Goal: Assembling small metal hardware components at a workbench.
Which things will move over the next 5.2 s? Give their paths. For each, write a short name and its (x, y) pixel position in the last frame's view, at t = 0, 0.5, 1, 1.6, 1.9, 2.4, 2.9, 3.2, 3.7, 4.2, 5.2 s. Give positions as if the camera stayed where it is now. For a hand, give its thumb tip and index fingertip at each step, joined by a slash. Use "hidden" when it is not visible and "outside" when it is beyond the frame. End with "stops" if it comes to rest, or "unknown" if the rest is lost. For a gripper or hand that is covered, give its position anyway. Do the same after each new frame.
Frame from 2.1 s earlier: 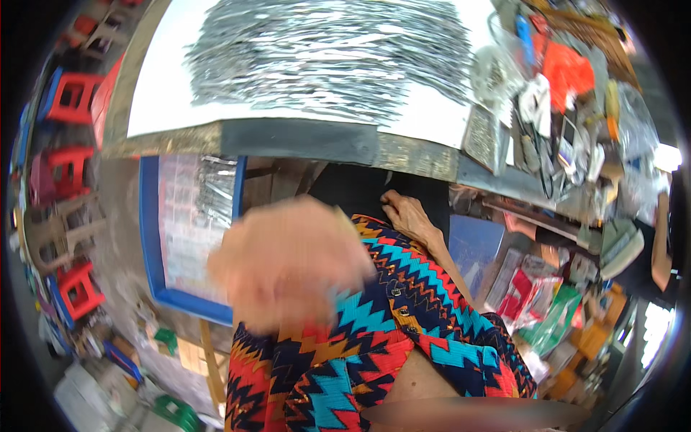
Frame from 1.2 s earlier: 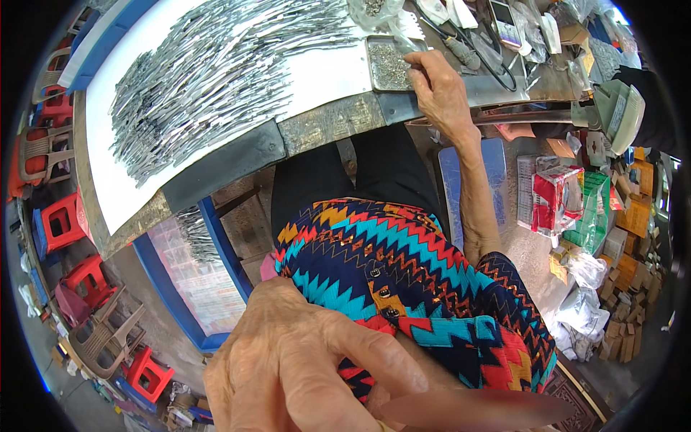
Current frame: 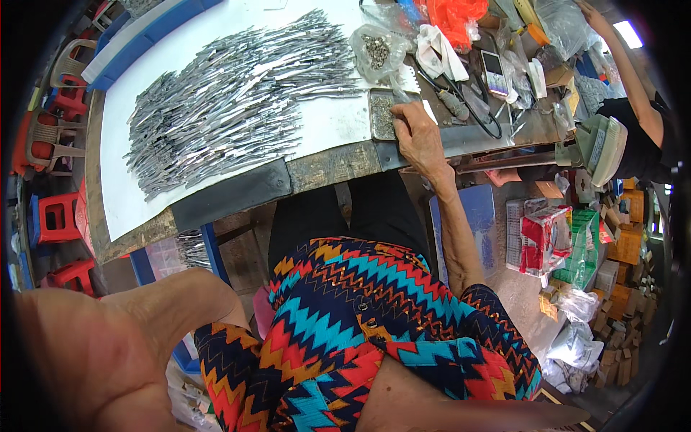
right hand: (401, 122)/(398, 112) (406, 125)/(402, 116) (399, 120)/(396, 111) (401, 124)/(402, 119) (394, 119)/(397, 117) (396, 121)/(398, 119) (399, 120)/(400, 119) (397, 118)/(400, 118) (400, 123)/(402, 122) (399, 122)/(398, 114) (378, 125)/(378, 115)

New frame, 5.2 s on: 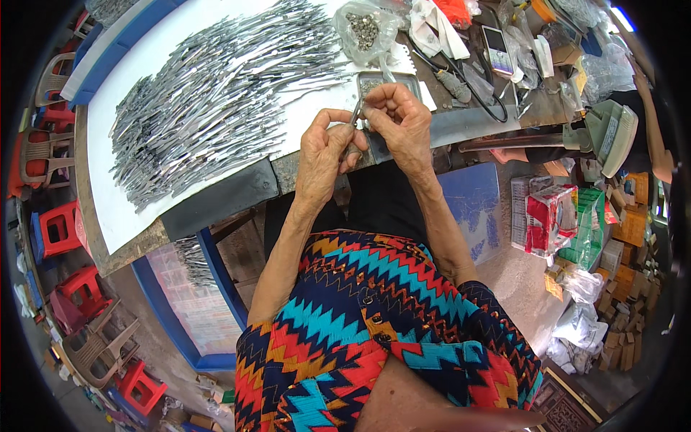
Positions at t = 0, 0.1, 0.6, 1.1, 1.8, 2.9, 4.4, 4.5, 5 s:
thin silver metal strip: (355, 117) (356, 117) (357, 122) (347, 115) (347, 119) (331, 119) (319, 115) (318, 115) (323, 117)
left hand: (351, 123)/(354, 122) (351, 124)/(354, 124) (355, 128)/(355, 126) (350, 125)/(350, 122) (346, 127)/(349, 114) (336, 125)/(335, 112) (318, 126)/(320, 112) (317, 126)/(319, 112) (324, 125)/(325, 112)
right hand: (369, 112)/(369, 101) (368, 112)/(368, 101) (369, 113)/(368, 100) (377, 81)/(378, 73) (366, 41)/(368, 38) (371, 32)/(371, 27) (336, 108)/(336, 102) (334, 110)/(333, 103) (330, 115)/(334, 100)

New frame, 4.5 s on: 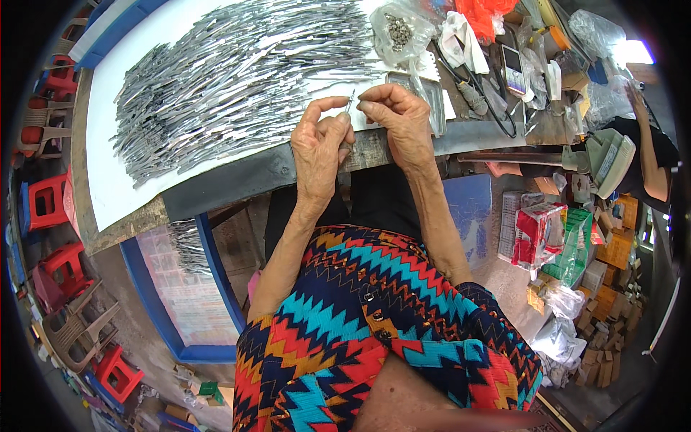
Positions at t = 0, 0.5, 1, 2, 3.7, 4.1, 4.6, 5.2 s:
thin silver metal strip: (349, 107) (353, 109) (357, 110) (358, 104) (383, 119) (401, 130) (398, 128) hidden
left hand: (348, 117)/(349, 104) (354, 117)/(355, 105) (357, 119)/(358, 107) (357, 111)/(359, 101) (382, 121)/(386, 109) (406, 133)/(408, 123) (402, 135)/(404, 126) (346, 82)/(351, 67)
right hand: (364, 105)/(363, 98) (360, 108)/(365, 94) (365, 110)/(373, 97) (367, 100)/(371, 84) (397, 101)/(398, 90) (416, 120)/(419, 105) (415, 114)/(410, 101) (428, 107)/(424, 98)

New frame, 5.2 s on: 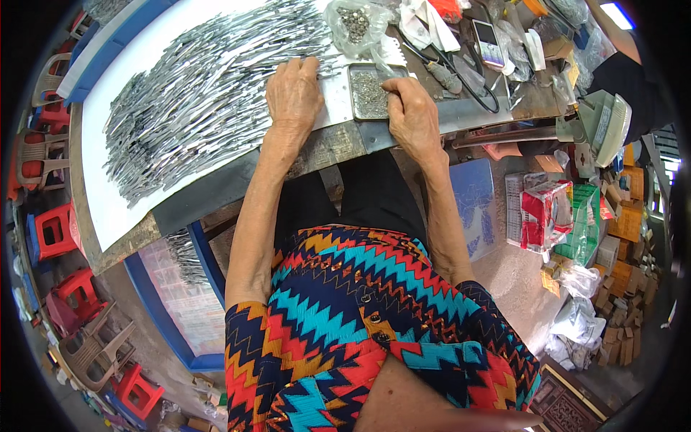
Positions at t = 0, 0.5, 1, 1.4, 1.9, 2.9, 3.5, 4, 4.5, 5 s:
thin silver metal strip: hidden hidden (343, 102) (348, 117) (357, 107) (354, 106) (345, 103) (341, 107) stops
left hand: (311, 82)/(314, 67) (318, 70)/(310, 59) (351, 112)/(344, 101) (361, 114)/(352, 102) (366, 119)/(356, 104) (358, 120)/(355, 113) (347, 115)/(345, 98) (339, 112)/(343, 101) stops
right hand: (395, 93)/(390, 85) (378, 99)/(379, 94) (380, 95)/(381, 94) (377, 92)/(372, 88) (373, 99)/(369, 89) (361, 100)/(363, 87) (359, 34)/(356, 30) (357, 33)/(360, 29) (366, 29)/(366, 27) (375, 39)/(371, 36)

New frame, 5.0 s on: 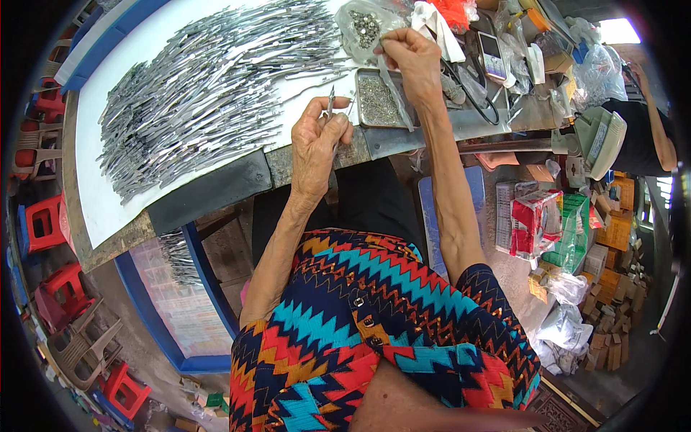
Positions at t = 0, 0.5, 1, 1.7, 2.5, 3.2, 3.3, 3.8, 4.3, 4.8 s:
thin silver metal strip: (349, 111) (347, 108) (346, 109) (348, 107) (341, 104) (333, 104) (333, 104) (334, 102) (340, 103) (341, 106)
left hand: (348, 115)/(349, 105) (342, 115)/(346, 105) (343, 117)/(347, 105) (346, 117)/(349, 106) (339, 114)/(343, 103) (329, 114)/(332, 105) (329, 115)/(333, 103) (329, 110)/(334, 102) stops
right hand: (385, 45)/(381, 41) (361, 105)/(358, 97) (356, 109)/(355, 99) (357, 104)/(361, 84) (351, 100)/(353, 87) (344, 100)/(347, 85) (344, 99)/(346, 85) (344, 94)/(342, 87) (347, 87)/(347, 81) (354, 85)/(346, 79)

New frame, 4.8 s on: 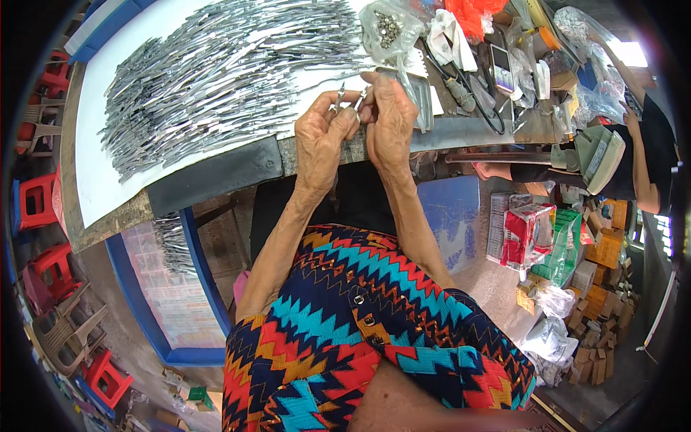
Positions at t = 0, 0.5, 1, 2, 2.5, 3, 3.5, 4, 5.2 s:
thin silver metal strip: (339, 99) (335, 98) (359, 107) hidden hidden hidden (341, 94) (352, 95) (372, 109)
thin silver metal strip: (360, 102) (357, 97) (368, 109) hidden hidden hidden (350, 96) (359, 97) (378, 110)
thin silver metal strip: (327, 81) (327, 81) (327, 81) hidden hidden (350, 77) (362, 109) (367, 115) (388, 106)
left hand: (353, 107)/(356, 94) (350, 108)/(354, 96) (365, 116)/(368, 105) (329, 73)/(323, 67) (325, 83)/(322, 76) (335, 83)/(328, 81) (366, 106)/(365, 94) (372, 111)/(372, 101) (385, 123)/(386, 109)
right hand: (374, 83)/(365, 76) (367, 93)/(375, 77) (378, 100)/(384, 82) (404, 99)/(403, 89) (391, 97)/(394, 95) (396, 98)/(397, 96) (394, 94)/(394, 94) (396, 95)/(393, 87) (399, 98)/(404, 90)

